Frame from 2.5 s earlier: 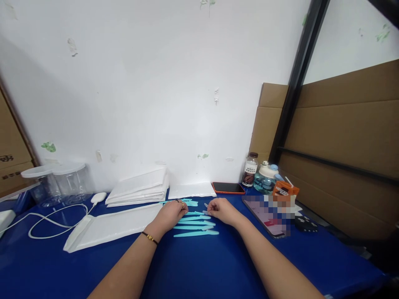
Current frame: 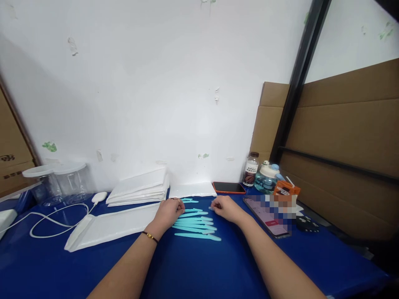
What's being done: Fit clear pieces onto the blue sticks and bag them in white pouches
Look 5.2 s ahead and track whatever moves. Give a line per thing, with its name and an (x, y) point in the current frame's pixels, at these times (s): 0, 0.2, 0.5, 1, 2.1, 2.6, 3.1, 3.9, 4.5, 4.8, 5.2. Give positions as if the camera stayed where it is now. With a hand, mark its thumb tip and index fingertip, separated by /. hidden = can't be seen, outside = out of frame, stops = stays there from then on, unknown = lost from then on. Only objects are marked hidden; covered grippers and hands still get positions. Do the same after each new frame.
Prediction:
bunch of blue sticks: (196, 225) (196, 225) (196, 225) (196, 225) (196, 225) (196, 225) (196, 225) (196, 225) (196, 225) (201, 229) (208, 224)
left hand: (183, 210)/(183, 211) (185, 212)/(185, 213) (186, 211)/(186, 213) (182, 206)/(184, 203) (186, 211)/(186, 212) (189, 209)/(188, 206) (180, 206)/(180, 204) (183, 208)/(186, 209) (191, 211)/(195, 210) (196, 231)/(197, 205) (198, 233)/(200, 219)
right hand: (216, 209)/(213, 211) (212, 209)/(210, 211) (210, 211)/(208, 213) (223, 199)/(219, 200) (210, 210)/(210, 212) (214, 202)/(211, 204) (216, 205)/(215, 203) (211, 208)/(209, 209) (207, 211)/(200, 211) (208, 206)/(203, 206) (205, 199)/(202, 204)

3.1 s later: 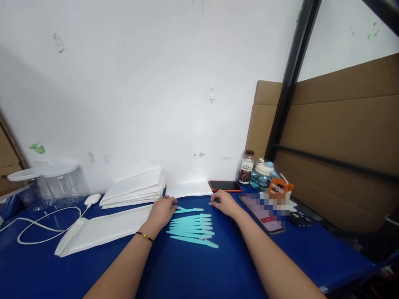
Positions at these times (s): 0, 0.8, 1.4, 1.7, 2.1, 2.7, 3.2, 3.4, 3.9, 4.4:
white bubble pouch: (107, 229) (107, 229) (107, 229) (107, 229) (107, 229) (107, 229) (107, 229) (107, 229) (108, 235) (117, 231)
bunch of blue sticks: (191, 228) (191, 228) (191, 228) (196, 229) (202, 223) (203, 207) (194, 246) (205, 287) (238, 254) (236, 265)
left hand: (176, 206)/(176, 204) (179, 208)/(182, 209) (187, 211)/(191, 210) (192, 230)/(193, 204) (194, 232)/(196, 218) (200, 214)/(200, 205) (211, 254)/(209, 249) outside/(221, 278) (152, 259)/(148, 230) (142, 256)/(147, 255)
right hand: (212, 204)/(211, 202) (207, 207)/(205, 208) (203, 210)/(196, 211) (204, 205)/(200, 206) (201, 198)/(198, 203) (203, 190)/(199, 186) (187, 230)/(193, 205) (188, 277)/(186, 272) (221, 232)/(215, 227) (213, 242)/(209, 238)

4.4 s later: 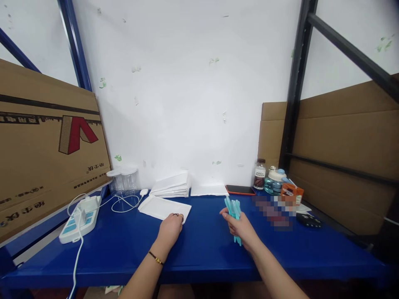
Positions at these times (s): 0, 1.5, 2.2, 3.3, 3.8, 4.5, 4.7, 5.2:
white bubble pouch: (165, 208) (201, 238) (199, 181) (182, 189) (191, 196) (204, 186) (208, 186) (206, 182)
bunch of blue sticks: (235, 220) (233, 238) (217, 158) hidden hidden hidden hidden hidden
left hand: (181, 222)/(183, 224) (184, 214)/(209, 206) (196, 189)/(204, 187) (183, 194)/(200, 191) (192, 189)/(202, 190) (193, 187)/(202, 195) (195, 189)/(196, 193) (199, 196)/(194, 191)
right hand: (224, 213)/(223, 214) (219, 236)/(223, 234) (211, 159)/(209, 162) (188, 165)/(186, 167) (201, 173)/(202, 175) (221, 183)/(219, 185) (225, 187)/(224, 189) (224, 192)/(222, 188)

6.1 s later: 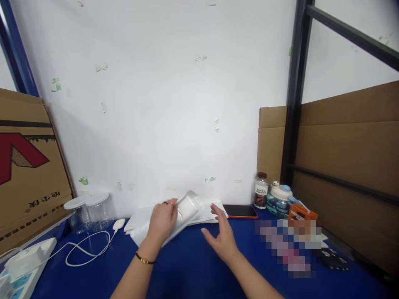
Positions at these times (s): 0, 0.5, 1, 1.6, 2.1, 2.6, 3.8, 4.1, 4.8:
white bubble pouch: (170, 220) (184, 236) (189, 207) (152, 240) (130, 245) (112, 267) (113, 271) stops
bunch of blue sticks: hidden hidden (221, 235) (214, 234) (204, 252) (194, 262) (211, 267) stops
left hand: (175, 206)/(177, 205) (188, 250)/(189, 218) (205, 209)/(208, 211) (158, 250)/(172, 225) (139, 251)/(156, 229) (109, 285)/(132, 237) (189, 233)/(190, 234) (191, 238)/(190, 233) (180, 237)/(180, 233)
right hand: (208, 226)/(213, 205) (215, 221)/(212, 223) (220, 221)/(213, 224) (225, 217)/(224, 228) (215, 226)/(216, 235) (208, 234)/(211, 243) (226, 234)/(227, 235) (217, 239)/(219, 237) (228, 235)/(228, 233)

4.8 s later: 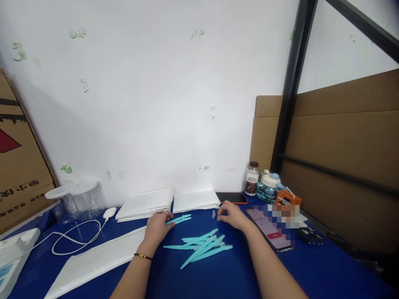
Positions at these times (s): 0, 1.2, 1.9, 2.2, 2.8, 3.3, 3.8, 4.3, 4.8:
left hand: (173, 223)/(173, 220) (179, 223)/(180, 223) (189, 232)/(188, 233) (176, 224)/(175, 225) (188, 231)/(187, 232) (172, 224)/(170, 222) (187, 239)/(186, 238) (178, 228)/(177, 225) (188, 237)/(188, 237)
right hand: (219, 220)/(219, 218) (218, 218)/(215, 219) (207, 231)/(208, 231) (215, 218)/(214, 220) (209, 221)/(209, 226) (214, 215)/(214, 214) (200, 239)/(200, 238) (213, 223)/(213, 223) (207, 236)/(209, 234)

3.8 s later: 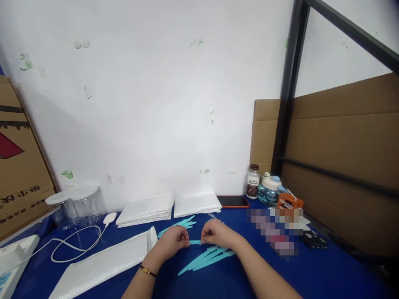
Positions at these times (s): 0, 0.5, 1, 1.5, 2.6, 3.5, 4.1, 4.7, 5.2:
blue plastic stick: hidden hidden hidden (214, 261) (210, 264) (181, 225) (192, 225) (192, 259) (192, 259)
left hand: (189, 244)/(188, 243) (179, 233)/(178, 229) (189, 241)/(190, 242) (185, 234)/(185, 231) (193, 240)/(192, 236) (183, 225)/(183, 229) (187, 228)/(187, 231) (182, 238)/(184, 233) (180, 236)/(181, 235)
right hand: (202, 244)/(202, 243) (215, 227)/(215, 227) (209, 241)/(211, 239) (223, 246)/(221, 242) (229, 261)/(226, 252) (212, 217)/(211, 217) (207, 222)/(206, 222) (221, 237)/(212, 235) (214, 237)/(208, 237)

